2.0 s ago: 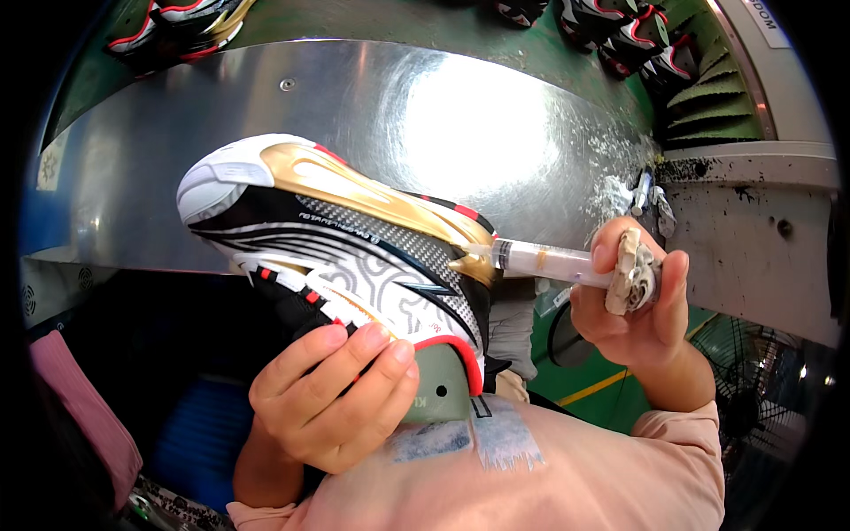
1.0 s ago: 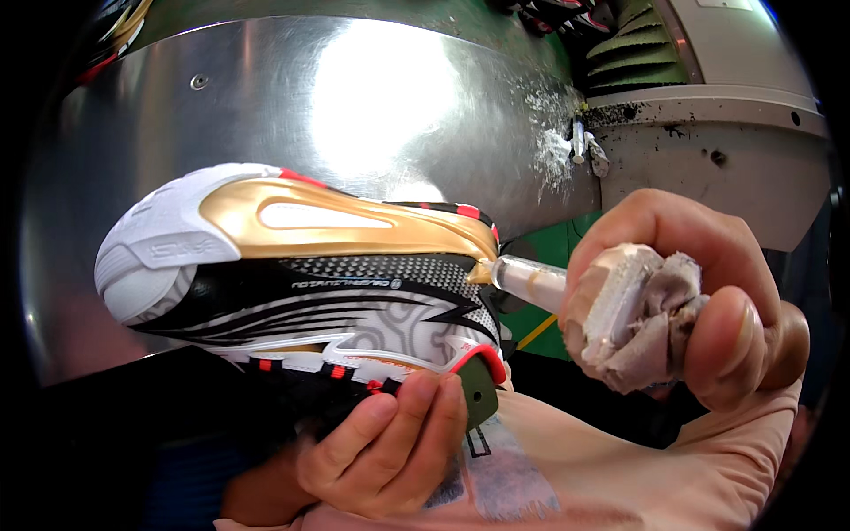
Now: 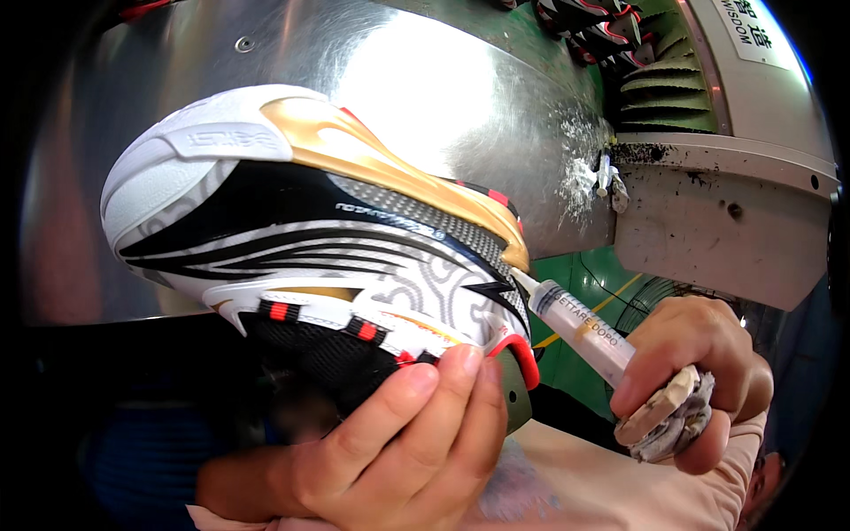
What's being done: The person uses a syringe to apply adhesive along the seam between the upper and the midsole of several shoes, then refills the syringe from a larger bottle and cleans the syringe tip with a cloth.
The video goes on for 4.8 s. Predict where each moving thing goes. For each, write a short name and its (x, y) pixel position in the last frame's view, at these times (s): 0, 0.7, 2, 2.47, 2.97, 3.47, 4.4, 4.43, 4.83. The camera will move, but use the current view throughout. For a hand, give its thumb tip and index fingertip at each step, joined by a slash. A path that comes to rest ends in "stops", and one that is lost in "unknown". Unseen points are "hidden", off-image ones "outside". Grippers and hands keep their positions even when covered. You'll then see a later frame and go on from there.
white, black and gold sneaker: (325, 246) (408, 239) (481, 209) (413, 173) (310, 210) (346, 209) (329, 156) (328, 156) hidden
clear syringe with wrapped plunger: (600, 345) (563, 285) (520, 272) (384, 53) (480, 177) (558, 249) (513, 190) (510, 190) (545, 165)
left hand: (472, 424)/(474, 394) (462, 395)/(443, 367) (393, 98)/outside (339, 236)/(362, 215) (317, 326)/(338, 319) (263, 312)/(243, 298) (254, 229)/(181, 45) (253, 215)/(184, 48) unknown
right hand: (710, 480)/(626, 383) (671, 305)/(570, 295) (606, 329)/(507, 281) (468, 15)/(415, 43) (627, 152)/(506, 170) (670, 269)/(563, 256) (595, 237)/(492, 204) (594, 233)/(493, 201) (592, 194)/(542, 170)

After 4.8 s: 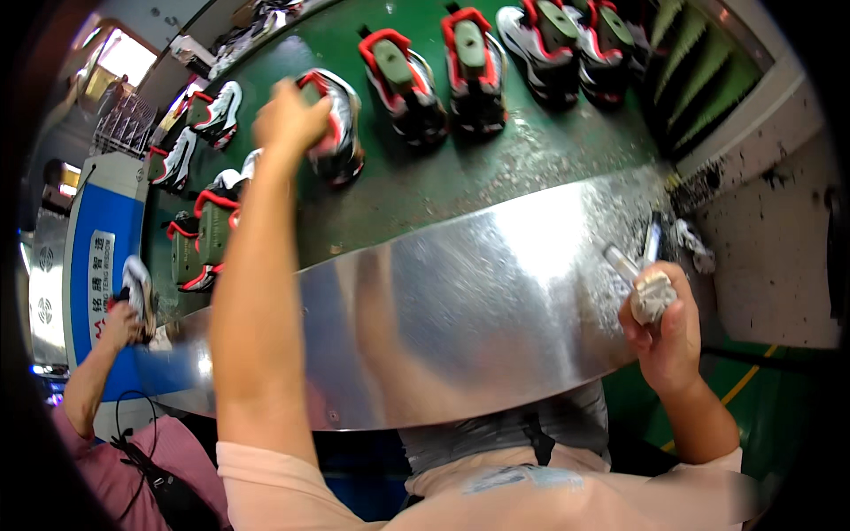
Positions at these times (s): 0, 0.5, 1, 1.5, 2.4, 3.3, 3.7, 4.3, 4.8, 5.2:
white, black and gold sneaker: (332, 126) (260, 227) (385, 303) (428, 361) (544, 328) (440, 357) (418, 362) (409, 349) (426, 359) (420, 349)
clear syringe with wrapped plunger: (632, 276) (633, 237) (615, 263) (675, 254) (465, 261) (531, 319) (555, 348) (504, 354) (465, 399) (400, 410)
left hand: (322, 97)/(284, 91) (249, 231)/(227, 190) (352, 392)/(373, 293) (469, 437)/(478, 424) (647, 442)/(640, 424) (521, 456)/(527, 443) (459, 439)/(466, 428) (435, 432)/(439, 422) (476, 472)/(483, 453) (477, 471)/(484, 456)
right hand: (687, 299)/(640, 274) (649, 241)/(633, 226) (617, 273)/(616, 255) (691, 251)/(670, 243) (419, 71)/(460, 219) (640, 316)/(562, 303) (665, 341)/(577, 335) (539, 294)/(540, 330) (363, 382)/(557, 320) (268, 385)/(512, 360)

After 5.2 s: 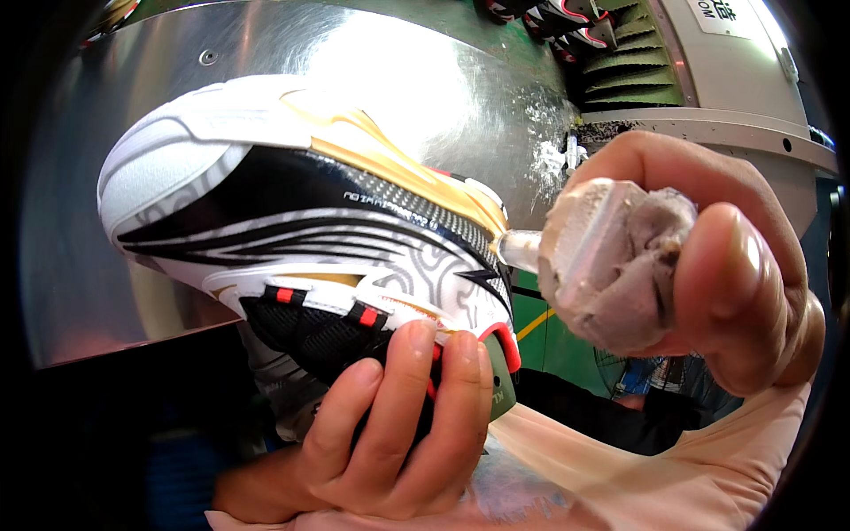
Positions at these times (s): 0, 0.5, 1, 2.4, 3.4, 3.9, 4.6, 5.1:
white, black and gold sneaker: (312, 232) (313, 239) (352, 244) (460, 223) (507, 235) (440, 393) (434, 315) (317, 270)
clear syringe with wrapped plunger: (571, 256) (568, 316) (511, 337) (504, 266) (421, 93) (526, 234) (582, 278) (523, 244)
left hand: (457, 398)/(462, 373) (468, 396)/(479, 366) (428, 401)/(444, 372) (322, 335)/(439, 152) (406, 328)/(411, 234) (388, 448)/(413, 446) (284, 459)/(277, 465) (199, 426)/(55, 150)

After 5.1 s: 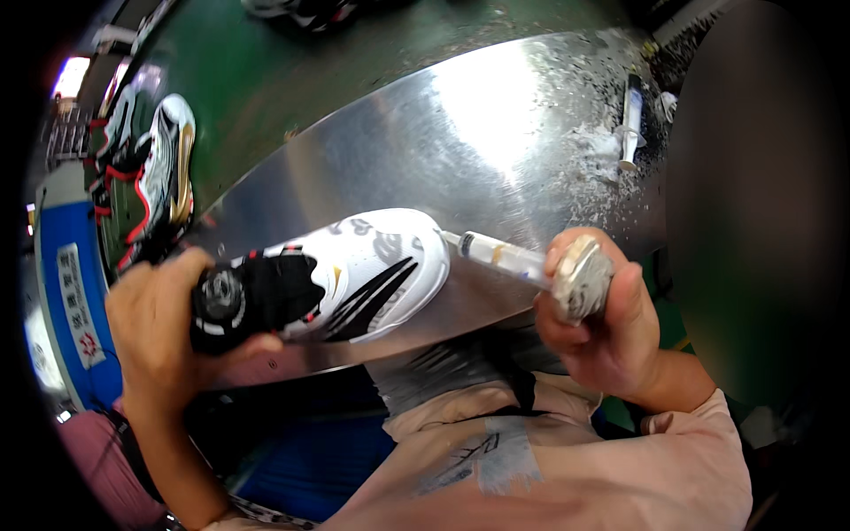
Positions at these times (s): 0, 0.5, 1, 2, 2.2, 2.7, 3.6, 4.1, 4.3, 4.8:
white, black and gold sneaker: (325, 281) (258, 182) (202, 182) (134, 215) stops
white and black sneaker with red collar: hidden outside outside (236, 262) (194, 289) (165, 333) (165, 333) hidden hidden hidden
clear syringe with wrapped plunger: (525, 263) (575, 155) (621, 146) (688, 98) (687, 142) (589, 152) (427, 284) (565, 255) (583, 233) (592, 239)
crumpled stained cloth: (667, 106) (667, 106) (667, 106) (667, 106) (667, 106) (572, 116) (643, 225) (589, 86) (601, 84) (601, 84)
white plastic bottle: hidden hidden hidden hidden (620, 238) (620, 238) (620, 238) (620, 238) (620, 238) (577, 226)
left hand: (272, 344)/(198, 259) (230, 187)/(172, 166) (192, 194)/(162, 197) (221, 290)/(196, 247) (174, 310)/(145, 273) (543, 134)/(544, 106) (347, 174)/(432, 122) (516, 46)/(509, 31) outside (102, 203)/(100, 195)
right hand: (649, 269)/(534, 256) (683, 206)/(579, 168) (643, 143)/(620, 133) (725, 117)/(697, 121) (681, 152)/(682, 127) (584, 144)/(559, 145) (468, 237)/(379, 268) (557, 242)/(561, 245) (571, 227)/(587, 231) (537, 218)/(550, 202)

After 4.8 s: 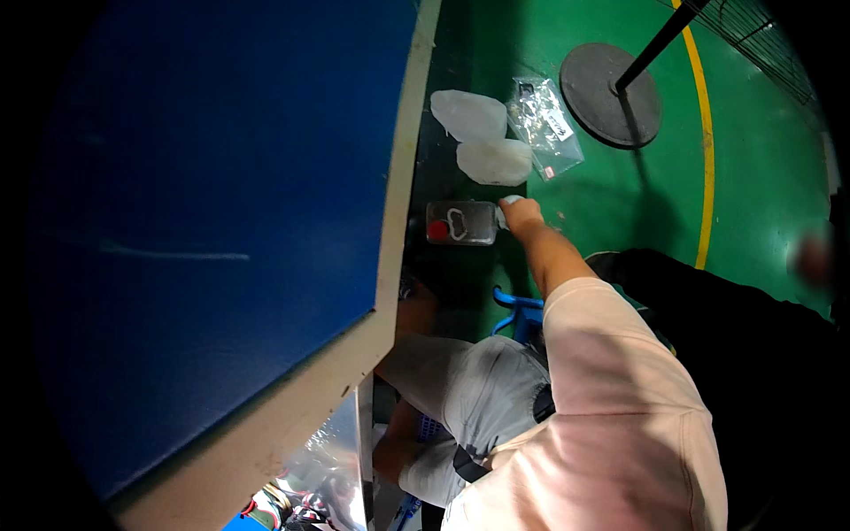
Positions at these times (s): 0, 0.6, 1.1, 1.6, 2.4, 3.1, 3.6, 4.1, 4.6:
clear syringe with wrapped plunger: (540, 191) (550, 187) (598, 220) (281, 406) (345, 364) (425, 387) (437, 403) (445, 411) (446, 417)
white plastic bottle: (509, 211) (529, 213) (479, 286) (266, 472) (294, 461) (306, 486) (302, 492) (304, 489) (305, 485)
left hand: (241, 493)/(236, 490) (288, 489)/(275, 494) (592, 193)/(501, 126) (330, 401)/(251, 392) (347, 371)/(277, 387) (409, 396)/(415, 367) (412, 416)/(417, 395) (407, 424)/(414, 402) (401, 432)/(405, 411)
right hand: (506, 217)/(500, 195) (566, 189)/(537, 170) (611, 197)/(541, 181) (310, 418)/(262, 398) (357, 358)/(337, 366) (455, 397)/(422, 378) (476, 410)/(482, 387) (505, 416)/(514, 392) (521, 420)/(530, 396)

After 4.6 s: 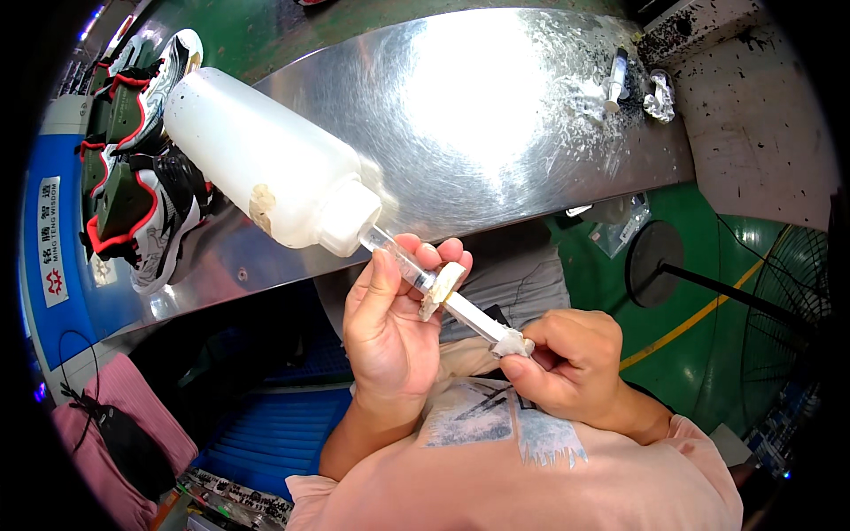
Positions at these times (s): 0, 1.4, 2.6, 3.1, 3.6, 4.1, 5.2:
clear syringe with wrapped plunger: (441, 292) (605, 381) (560, 227) (539, 239) (340, 133) (307, 150) (573, 137)
crumpled stained cloth: (659, 96) (659, 96) hidden (514, 43) (275, 96) (230, 119) (569, 54)
white plastic bottle: (272, 162) (595, 282) (535, 210) (581, 219) hidden hidden hidden
left hand: (367, 252)/(413, 240) (586, 312)/(626, 184) unknown
right hand: (498, 365)/(526, 353) (613, 344)/(661, 242) (533, 219)/(549, 201) (536, 239)/(546, 223) (330, 129)/(324, 106) (304, 166)/(329, 156) (553, 86)/(541, 92)

